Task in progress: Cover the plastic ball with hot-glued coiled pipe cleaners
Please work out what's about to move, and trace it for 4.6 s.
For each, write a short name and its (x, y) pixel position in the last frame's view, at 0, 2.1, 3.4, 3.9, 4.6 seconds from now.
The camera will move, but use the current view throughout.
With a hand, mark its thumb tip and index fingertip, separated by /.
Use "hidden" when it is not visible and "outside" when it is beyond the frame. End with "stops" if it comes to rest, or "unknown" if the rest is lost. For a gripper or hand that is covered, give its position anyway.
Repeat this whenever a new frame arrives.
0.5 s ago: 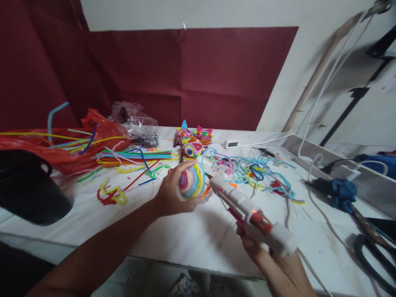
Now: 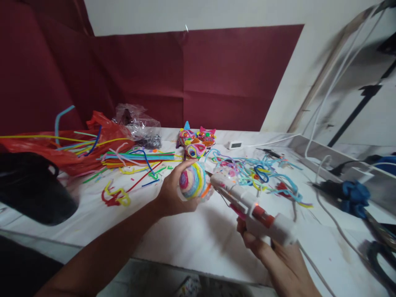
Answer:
plastic ball with colorful pipe cleaner coils: (195, 182) (197, 182) (196, 181) (197, 183) (201, 189)
white hot glue gun: (251, 208) hidden (272, 228) stops
orange pipe cleaner: (206, 191) (215, 191) (218, 181) (212, 179) (212, 185)
left hand: (196, 196)/(194, 162) (198, 199)/(194, 160) (202, 197)/(195, 161) (202, 200)/(197, 163) (199, 206)/(204, 167)

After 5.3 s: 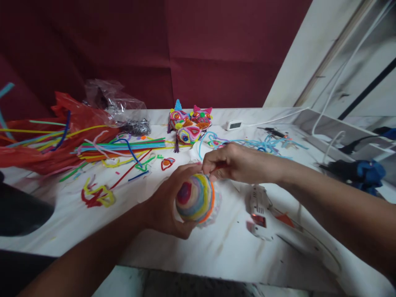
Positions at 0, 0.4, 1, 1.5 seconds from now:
plastic ball with colorful pipe cleaner coils: (198, 198) (198, 200) (208, 229) (209, 208)
orange pipe cleaner: (212, 189) (214, 196) (226, 225) (223, 211)
left hand: (192, 219)/(200, 169) (189, 223)/(197, 168) (196, 239)/(232, 249) (195, 217)/(211, 209)
right hand: (209, 177)/(210, 180) (208, 182)/(213, 177) (223, 214)/(212, 187) (223, 217)/(229, 171)

